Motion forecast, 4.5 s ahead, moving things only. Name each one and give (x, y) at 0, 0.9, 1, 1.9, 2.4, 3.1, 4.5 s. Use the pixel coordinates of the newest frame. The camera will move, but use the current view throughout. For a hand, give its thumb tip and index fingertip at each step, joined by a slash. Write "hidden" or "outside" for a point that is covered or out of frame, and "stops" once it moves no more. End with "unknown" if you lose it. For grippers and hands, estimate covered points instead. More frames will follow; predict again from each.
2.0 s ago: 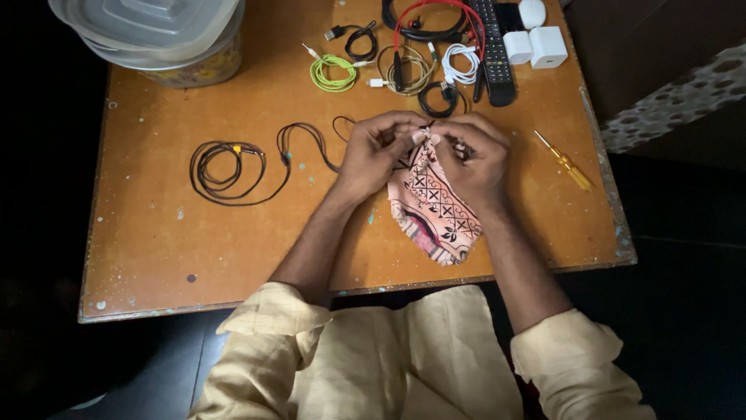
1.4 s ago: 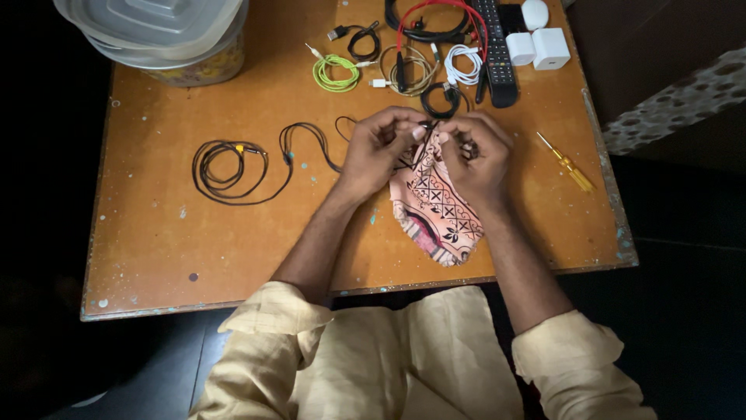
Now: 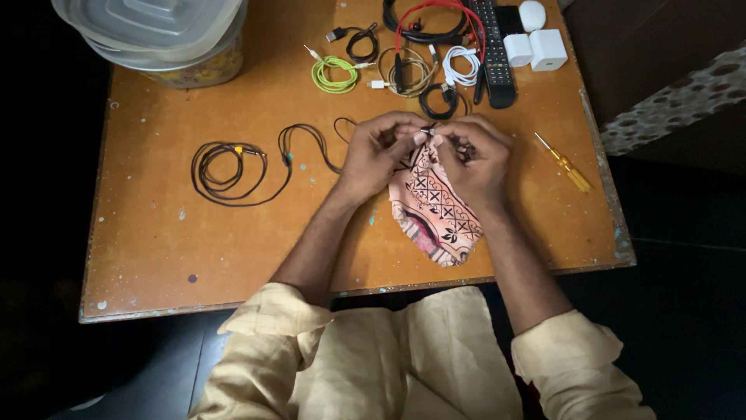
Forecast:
pink patterned cloth: (435, 201) (434, 200) (434, 199) (433, 203) (433, 204) (434, 204) (479, 206)
left hand: (421, 136)/(427, 125) (413, 126)/(421, 116) (414, 125)/(422, 115) (417, 133)/(423, 120) (419, 134)/(427, 124) (419, 136)/(426, 125) (368, 103)/(373, 89)
right hand: (443, 137)/(443, 128) (443, 135)/(441, 123) (445, 134)/(441, 122) (443, 140)/(440, 133) (442, 139)/(443, 130) (441, 138)/(440, 130) (482, 148)/(483, 135)

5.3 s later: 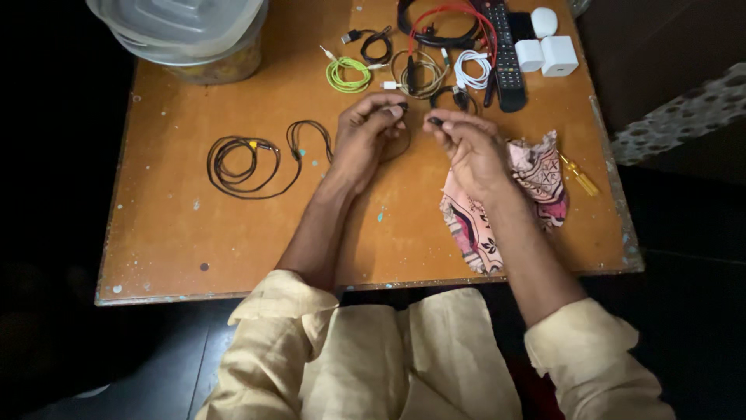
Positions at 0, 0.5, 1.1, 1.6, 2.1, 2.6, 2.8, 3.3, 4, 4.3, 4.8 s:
small black and yellow ear tip: (435, 121) (438, 114) (432, 126) (437, 152) (442, 195) (423, 201) hidden hidden hidden (461, 187) (456, 190)
yellow-handled screwdriver: (574, 169) (574, 169) (574, 169) (574, 169) (574, 169) (567, 174) (577, 162) (542, 173) (512, 208) (465, 213) (465, 213)
left hand: (396, 111)/(402, 100) (409, 129)/(414, 119) (409, 155)/(422, 142) (384, 168)/(393, 151) (435, 205)/(441, 192) (420, 204)/(422, 199) (427, 203)/(435, 199) (502, 204)/(497, 187) (452, 187)/(464, 168) (453, 191)/(463, 179) (449, 186)/(453, 193)
right hand: (448, 125)/(438, 112) (446, 121)/(444, 108) (436, 133)/(434, 120) (444, 162)/(445, 149) (455, 206)/(449, 193) (578, 187)/(580, 168) (590, 173)/(586, 154) (548, 208)/(541, 187) (509, 230)/(503, 203) (488, 207)/(490, 190) (465, 195)/(463, 192)

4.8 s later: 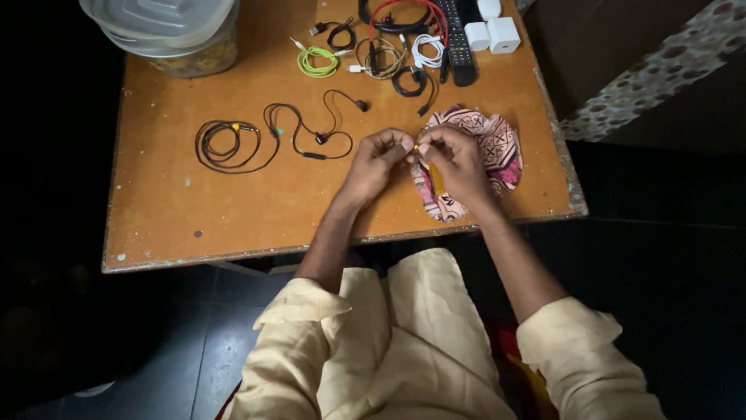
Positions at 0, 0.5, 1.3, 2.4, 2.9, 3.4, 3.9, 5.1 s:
pink patterned cloth: (485, 161) (485, 161) (485, 161) (485, 161) (456, 167) (456, 148) (457, 154) (435, 152)
small black and yellow ear tip: (415, 147) (408, 147) (419, 144) (408, 139) (408, 133) (437, 108) hidden hidden
left hand: (408, 142)/(413, 149) (403, 136)/(411, 146) (411, 144)/(416, 146) (398, 141)/(403, 138) (398, 134)/(401, 135) (429, 112)/(432, 111) (428, 106)/(418, 108) (424, 109)/(431, 106)
right hand: (421, 148)/(420, 146) (416, 146)/(413, 146) (424, 145)/(416, 145) (429, 134)/(422, 132) (443, 143)/(437, 131) (458, 96)/(454, 94) (471, 147)/(471, 140) (435, 107)/(433, 95)

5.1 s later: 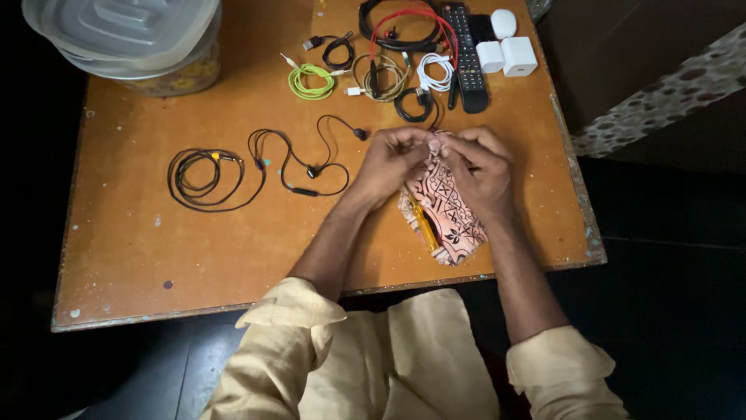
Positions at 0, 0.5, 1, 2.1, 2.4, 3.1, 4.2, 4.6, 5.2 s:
right hand: (444, 148)/(443, 135) (455, 134)/(453, 135) (453, 143)/(454, 130) (452, 147)/(455, 138) (454, 147)/(453, 137) (454, 149)/(456, 142) (461, 142)/(463, 137) (454, 148)/(455, 138) (471, 139)/(470, 129)

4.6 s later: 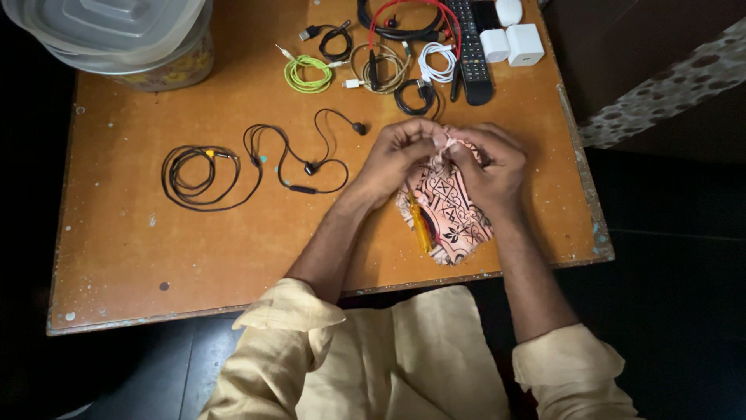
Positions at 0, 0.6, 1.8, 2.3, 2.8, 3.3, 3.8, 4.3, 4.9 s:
left hand: (436, 145)/(443, 142) (433, 128)/(437, 128) (439, 135)/(449, 139) (430, 129)/(438, 137) (432, 130)/(433, 118) (432, 136)/(444, 124) (438, 140)/(442, 129) (435, 141)/(438, 128) (434, 132)/(438, 126)
right hand: (455, 143)/(456, 132) (473, 133)/(472, 123) (461, 139)/(457, 129) (450, 144)/(449, 135) (467, 139)/(465, 125) (453, 143)/(456, 131) stops

